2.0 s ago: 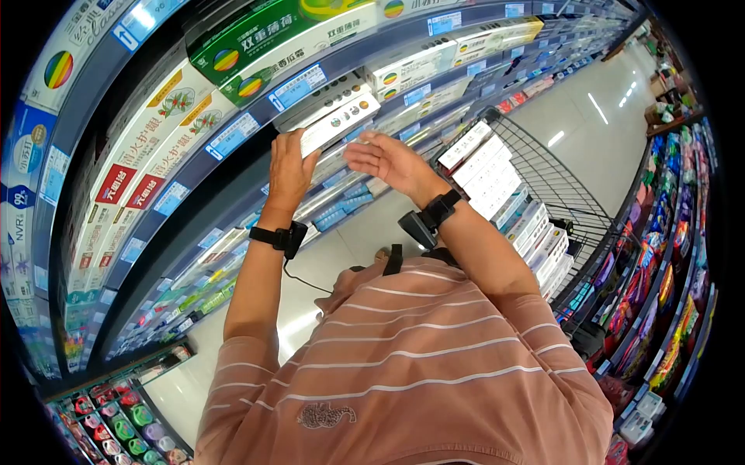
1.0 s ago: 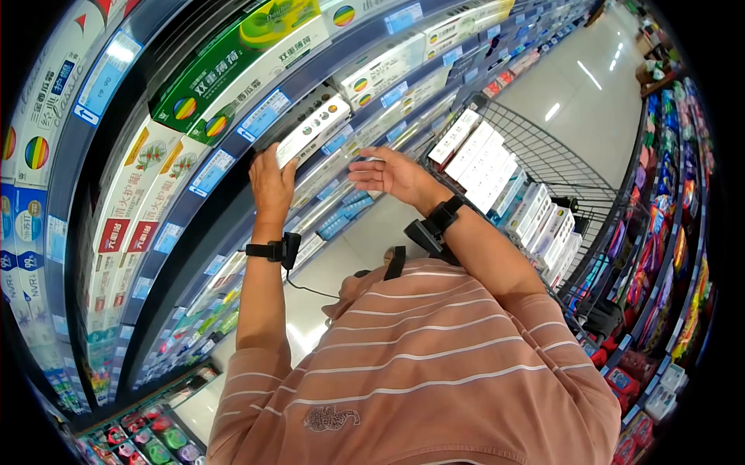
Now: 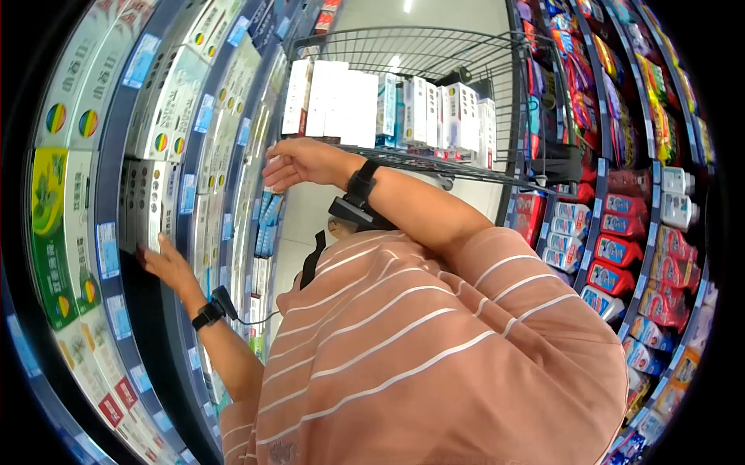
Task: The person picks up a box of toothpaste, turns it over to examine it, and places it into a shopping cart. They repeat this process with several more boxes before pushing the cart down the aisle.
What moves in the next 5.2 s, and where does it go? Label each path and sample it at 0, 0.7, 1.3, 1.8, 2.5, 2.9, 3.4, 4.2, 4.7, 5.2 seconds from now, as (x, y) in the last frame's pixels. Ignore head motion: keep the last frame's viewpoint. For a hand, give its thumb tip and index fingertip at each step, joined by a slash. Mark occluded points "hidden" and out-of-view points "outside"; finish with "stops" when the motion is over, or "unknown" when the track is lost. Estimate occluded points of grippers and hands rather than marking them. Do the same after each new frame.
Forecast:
white toothpaste box with rainbow logo: (454, 116) (454, 116) (457, 117) (437, 80) (289, 181) (270, 211) (235, 207) (225, 214) (216, 222) (205, 218)
left hand: (161, 238)/(144, 244) (245, 162)/(232, 152) (282, 153)/(270, 144) (271, 154)/(262, 144) (208, 194)/(224, 180) (205, 217)/(220, 203) (188, 250)/(201, 235) (184, 262)/(197, 247) (181, 271)/(184, 253) (182, 273)/(179, 256)
right hand: (273, 148)/(268, 160) (456, 121)/(470, 122) (452, 122)/(464, 127) (446, 83)/(437, 88) (303, 171)/(303, 174) (279, 192)/(279, 195) (264, 150)/(253, 164) (238, 155)/(237, 169) (226, 168)/(224, 172) (221, 170)/(210, 167)

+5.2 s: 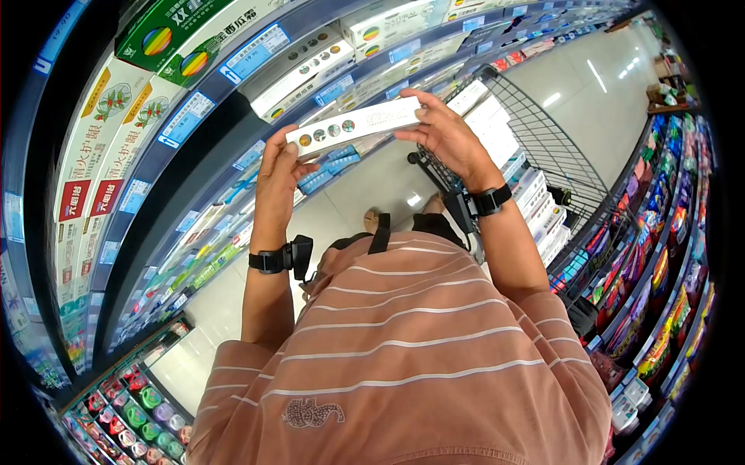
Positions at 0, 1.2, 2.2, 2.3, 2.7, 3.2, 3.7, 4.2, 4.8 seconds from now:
white toothpaste box with rainbow logo: (354, 124) (412, 137) (421, 152) (423, 153) (388, 130) (297, 80) (285, 72) (286, 76) (292, 74)
left hand: (290, 145)/(297, 129) (347, 136)/(352, 140) (361, 147)/(364, 153) (363, 148)/(364, 152) (337, 158)/(321, 140) (255, 121)/(242, 109) (251, 105)/(241, 98) (252, 97)/(239, 92) (254, 95)/(238, 93)
right hand: (419, 108)/(401, 94) (455, 118)/(437, 119) (458, 137)/(441, 140) (461, 135)/(443, 140) (443, 105)/(422, 110) (391, 81)/(373, 84) (394, 97)/(381, 103) (402, 116)/(393, 125) (414, 132)/(404, 138)

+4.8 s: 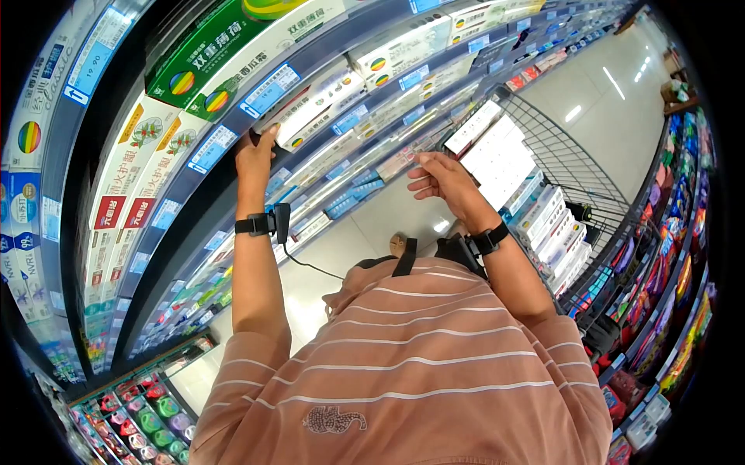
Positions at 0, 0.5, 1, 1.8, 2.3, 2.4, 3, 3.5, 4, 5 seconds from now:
white toothpaste box with rainbow logo: (566, 247) (566, 247) (566, 247) (569, 246) (568, 245) (568, 245) (521, 152) (439, 144) (400, 155) (374, 150)
left hand: (275, 126)/(261, 123) (306, 167)/(299, 159) (451, 184)/(448, 175) (482, 191)/(478, 184) (473, 195)/(469, 187) (471, 194)/(467, 187) (493, 162)/(486, 159) (419, 168)/(421, 154) (387, 196)/(388, 176) (305, 151)/(323, 152)
right hand: (423, 157)/(416, 163) (485, 189)/(476, 191) (550, 229)/(544, 229) (559, 254)/(559, 264) (556, 257)/(560, 265) (558, 254)/(560, 261) (529, 183)/(522, 185) (472, 153)/(457, 154) (415, 152)/(404, 149) (447, 144)/(426, 147)

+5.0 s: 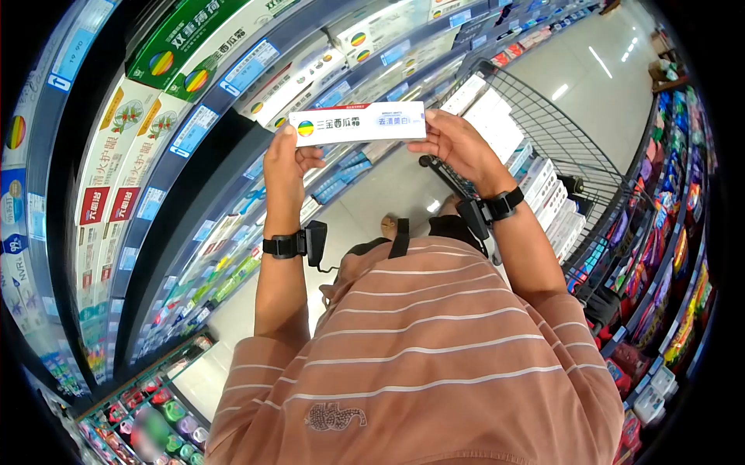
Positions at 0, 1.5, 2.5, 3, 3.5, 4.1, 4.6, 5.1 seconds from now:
white toothpaste box with rainbow logo: (357, 123) (312, 119) (299, 121) (301, 123) (303, 126) (305, 129) stops
left hand: (288, 127)/(306, 128) (259, 146)/(269, 141) (253, 151)/(262, 146) (253, 152)/(263, 149) (253, 151)/(265, 150) (247, 153)/(262, 148) stops
right hand: (432, 111)/(410, 116) (378, 86)/(369, 88) (362, 84)/(353, 84) (364, 86)/(354, 86) (366, 89)/(356, 89) (368, 94)/(357, 94) stops

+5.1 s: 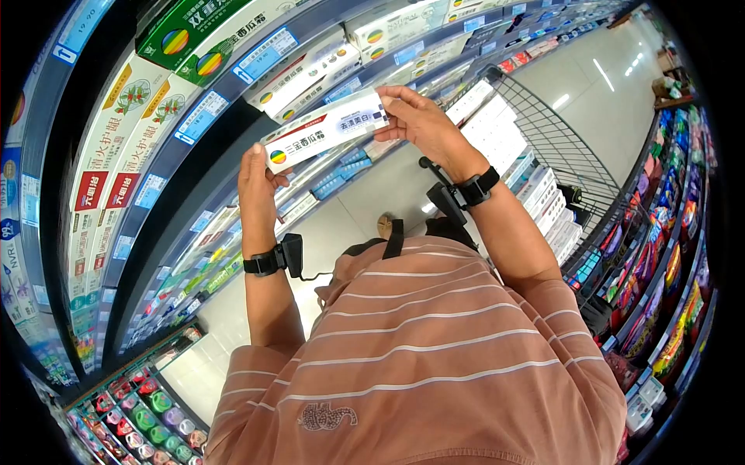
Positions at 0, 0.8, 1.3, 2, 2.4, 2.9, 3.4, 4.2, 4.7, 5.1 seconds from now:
white toothpaste box with rainbow logo: (324, 128) (341, 129) (346, 128) (332, 120) (330, 121) (327, 113) (303, 81) (297, 71) stops
left hand: (256, 146)/(272, 144) (292, 169)/(275, 124) (301, 169)/(286, 122) (269, 143)/(286, 138) (261, 134)/(285, 160) (277, 144)/(282, 149) (271, 120)/(253, 109) (270, 104)/(250, 104) (271, 102)/(253, 98) (277, 103)/(256, 96)
right hand: (386, 97)/(373, 97) (403, 128)/(391, 94) (406, 129)/(397, 90) (394, 89)/(391, 107) (386, 76)/(395, 116) (385, 69)/(383, 99) (357, 53)/(356, 51) (349, 79)/(348, 74) (406, 113)/(398, 108) (447, 141)/(435, 138)

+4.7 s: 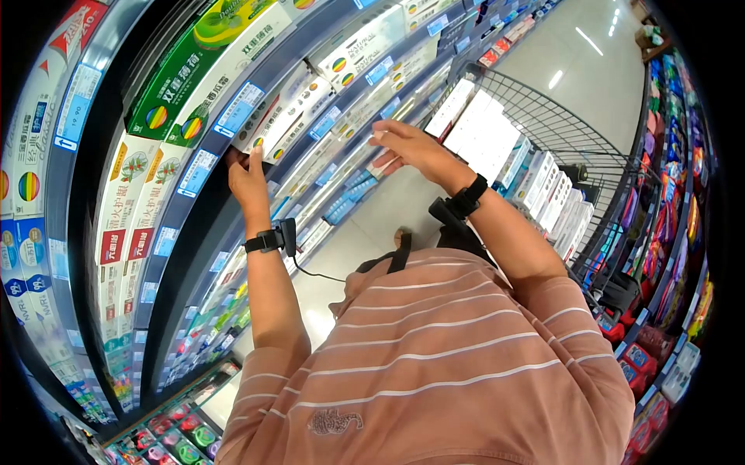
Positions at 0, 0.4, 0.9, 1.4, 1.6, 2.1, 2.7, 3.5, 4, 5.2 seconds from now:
white toothpaste box with rainbow logo: (276, 112) (275, 109) (274, 106) (317, 130) (331, 137) (396, 134) (372, 132) (384, 127) (386, 130) (280, 133)
left hand: (258, 146)/(243, 145) (263, 146)/(245, 143) (264, 142)/(244, 142) (325, 170)/(300, 183) (355, 182)/(327, 189) (252, 127)/(224, 128) (277, 128)/(254, 125) (276, 115)/(253, 109) (264, 93)/(241, 87) (265, 167)/(250, 169)
right hand: (378, 133)/(375, 129) (426, 151)/(418, 149) (437, 138)/(425, 139) (332, 147)/(326, 140) (337, 159)/(328, 145) (423, 146)/(400, 137) (397, 142)/(380, 136) (407, 136)/(388, 136) (409, 138)/(392, 135) (397, 95)/(377, 121)

